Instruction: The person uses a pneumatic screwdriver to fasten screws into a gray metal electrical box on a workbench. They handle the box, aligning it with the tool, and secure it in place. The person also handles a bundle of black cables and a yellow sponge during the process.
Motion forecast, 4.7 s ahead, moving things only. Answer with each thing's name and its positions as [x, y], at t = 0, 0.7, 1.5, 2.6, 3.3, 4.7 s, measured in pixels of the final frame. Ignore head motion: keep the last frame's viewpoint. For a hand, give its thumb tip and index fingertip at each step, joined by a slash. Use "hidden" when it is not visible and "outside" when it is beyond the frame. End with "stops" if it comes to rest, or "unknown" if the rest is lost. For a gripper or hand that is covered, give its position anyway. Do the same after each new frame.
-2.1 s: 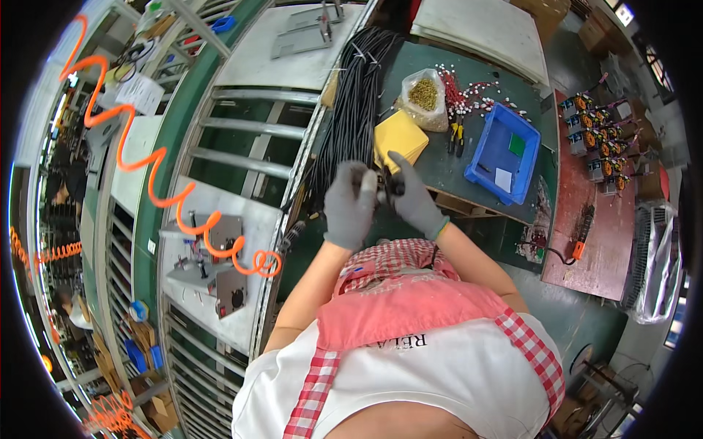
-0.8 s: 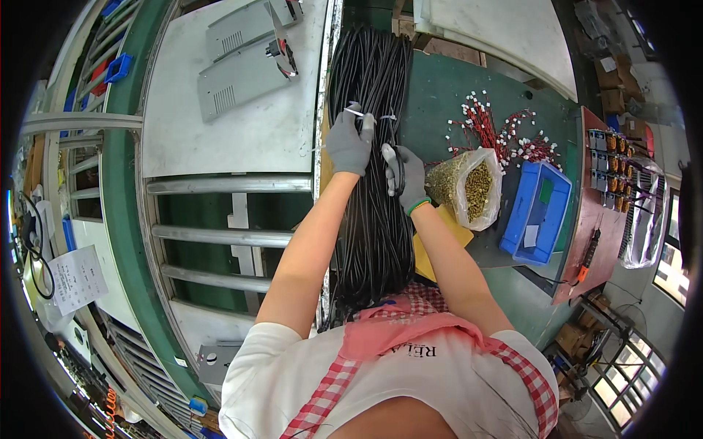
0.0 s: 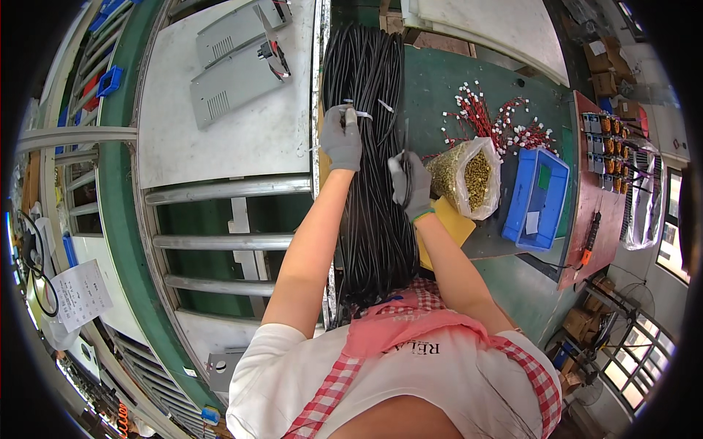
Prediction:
black-handled scissors: [406, 173] [383, 163] [361, 175] [361, 173] [393, 123] [423, 192]
white cable ties: [360, 114] [361, 116] [255, 150] [337, 166] hidden hidden
left hand: [349, 110]/[348, 110] [357, 118]/[358, 117] [261, 145]/[263, 142] [306, 137]/[315, 137] [408, 143]/[406, 145] [381, 188]/[359, 177]
right hand: [388, 159]/[392, 160] [371, 148]/[369, 160] [346, 171]/[354, 183] [355, 181]/[363, 179] [381, 130]/[384, 135] [411, 198]/[417, 188]

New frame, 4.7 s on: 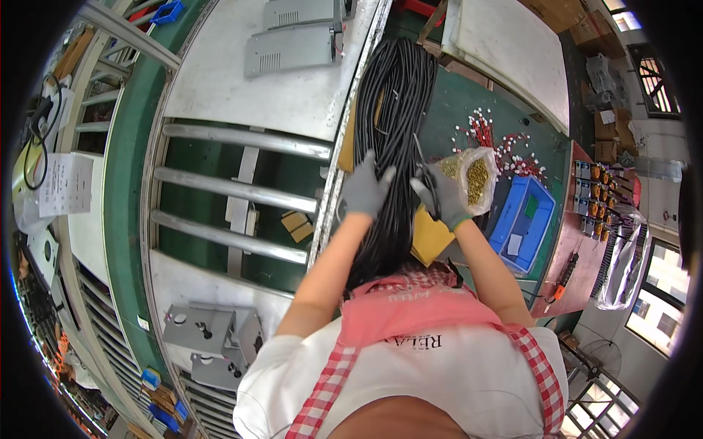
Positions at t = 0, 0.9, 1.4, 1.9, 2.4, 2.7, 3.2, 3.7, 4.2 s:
black-handled scissors: [426, 179] [369, 376] [343, 437] outside outside hidden hidden hidden hidden
white cable ties: hidden [378, 361] outside outside hidden hidden hidden hidden hidden
black power cable: hidden hidden hidden hidden hidden hidden hidden [370, 147] [380, 181]
left hand: [390, 170]/[372, 158] [370, 369]/[364, 369] outside outside outside outside outside [336, 406]/[332, 403] [368, 383]/[359, 378]
right hand: [415, 181]/[422, 175] [418, 252]/[397, 240] outside/[342, 434] outside outside outside [326, 369]/[319, 361] [360, 134]/[366, 144] [393, 137]/[390, 148]

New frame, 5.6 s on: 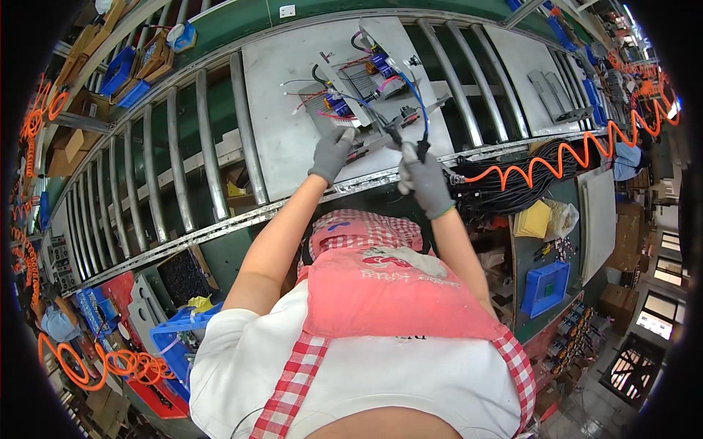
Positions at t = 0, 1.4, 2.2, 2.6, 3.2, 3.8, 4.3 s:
gray metal electrical box: [344, 108] [344, 108] [344, 108] [344, 108] [344, 108] [344, 108] [313, 116]
gray metal electrical box: [393, 88] [381, 96] [364, 88] [361, 82] [361, 95] [364, 86] [354, 103]
black power cable: [423, 148] [365, 161] [398, 125] [384, 128] [382, 132] [402, 141] [402, 154]
left hand: [350, 131]/[354, 133] [352, 152]/[338, 142] [376, 114]/[376, 125] [390, 121]/[377, 133] [389, 130]/[381, 125] [375, 134]/[378, 116] [328, 158]/[309, 133]
right hand: [406, 147]/[395, 150] [353, 163]/[362, 171] [398, 124]/[398, 125] [386, 132]/[392, 136] [393, 131]/[395, 146] [371, 87]/[374, 76] [345, 94]/[347, 75]

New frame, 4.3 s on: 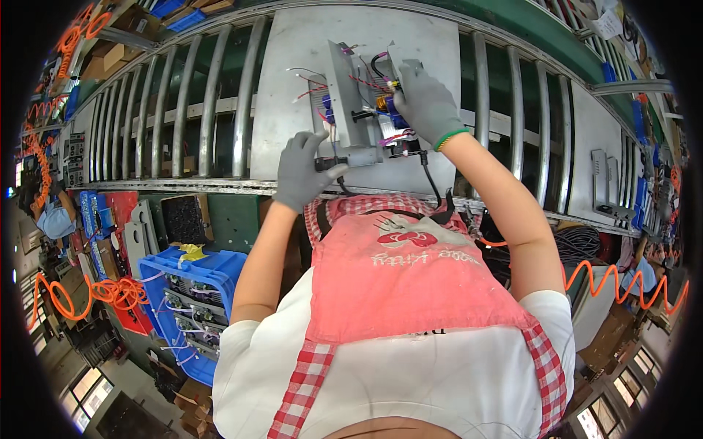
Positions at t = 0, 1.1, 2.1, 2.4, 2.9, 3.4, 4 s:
gray metal electrical box: [349, 112] [337, 125] [337, 125] [337, 125] [337, 125] [337, 125] [336, 131]
silver pneumatic screwdriver: hidden [475, 170] [457, 217] [428, 210] [361, 238] [371, 233] [365, 203]
left hand: [346, 168]/[334, 135] [195, 204]/[181, 206] [152, 225]/[152, 224] [154, 203]/[164, 197] [290, 195]/[303, 200] [333, 191]/[335, 198] [326, 106]/[320, 123]
right hand: [389, 103]/[401, 81] [475, 192]/[490, 181] [468, 250]/[468, 233] [431, 281]/[402, 257] [355, 297]/[356, 260] [368, 274]/[376, 260] [357, 224]/[372, 221]

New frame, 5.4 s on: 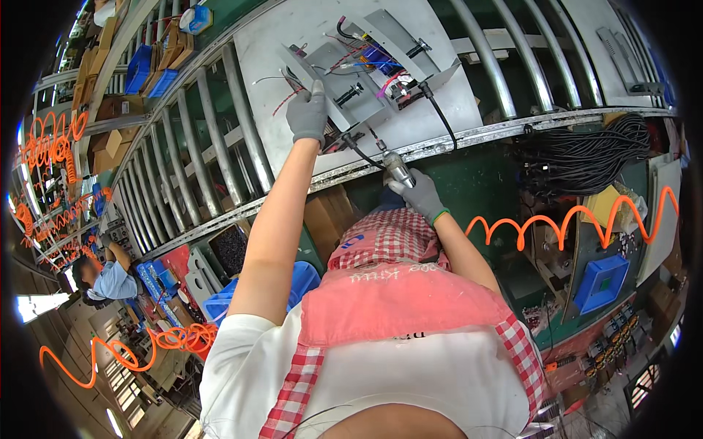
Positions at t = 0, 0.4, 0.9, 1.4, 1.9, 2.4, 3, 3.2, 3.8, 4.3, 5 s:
gray metal electrical box: [335, 100] [333, 97] [334, 95] [324, 103] [324, 103] [324, 103] [330, 99] [331, 98] [314, 80] stops
silver pneumatic screwdriver: [397, 168] [395, 165] [396, 162] [404, 179] [375, 199] [384, 202] [392, 172] [391, 171] [399, 170] [444, 170] [468, 153]
left hand: [319, 82]/[316, 105] [315, 79]/[313, 100] [321, 81]/[319, 102] [293, 108]/[304, 106] [307, 130]/[327, 142] [329, 146]/[347, 152] [351, 122]/[349, 115] [350, 124]/[348, 118] [304, 101]/[315, 95] [382, 88]/[394, 103] [398, 77]/[394, 94]
right hand: [390, 183]/[402, 181] [389, 182]/[401, 179] [391, 178]/[403, 177] [400, 203]/[411, 196] [375, 237]/[392, 217] [387, 229]/[393, 221] [386, 194]/[398, 191] [384, 191]/[399, 186] [396, 195]/[405, 189] [442, 204]/[446, 185] [465, 177]/[470, 169]

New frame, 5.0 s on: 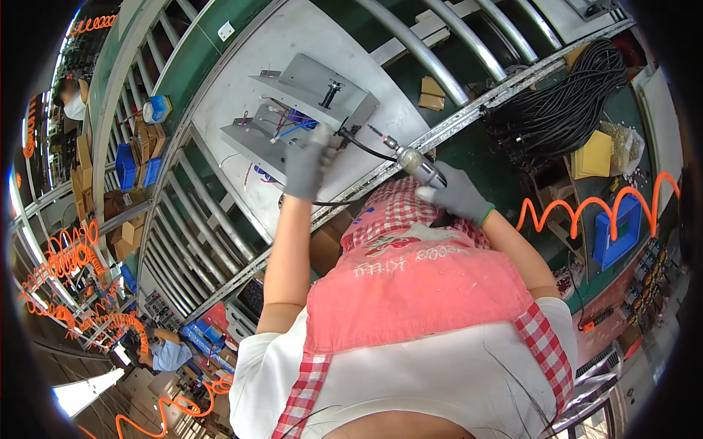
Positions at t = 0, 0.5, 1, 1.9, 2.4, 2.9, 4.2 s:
gray metal electrical box: [319, 101] [316, 109] [316, 107] [302, 118] [302, 118] [308, 116] [271, 128]
silver pneumatic screwdriver: [418, 167] [400, 151] [396, 155] [382, 185] [377, 192] [391, 167] [415, 157]
left hand: [324, 127]/[329, 140] [288, 92]/[286, 105] [295, 92]/[282, 110] [295, 144]/[308, 141] [308, 146]/[323, 145] [333, 152]/[331, 131] [217, 163]/[222, 159]
right hand: [418, 194]/[427, 180] [402, 172]/[411, 161] [398, 173]/[404, 161] [391, 220]/[397, 195] [383, 225]/[387, 204] [390, 192]/[399, 178] [422, 160]/[425, 171]

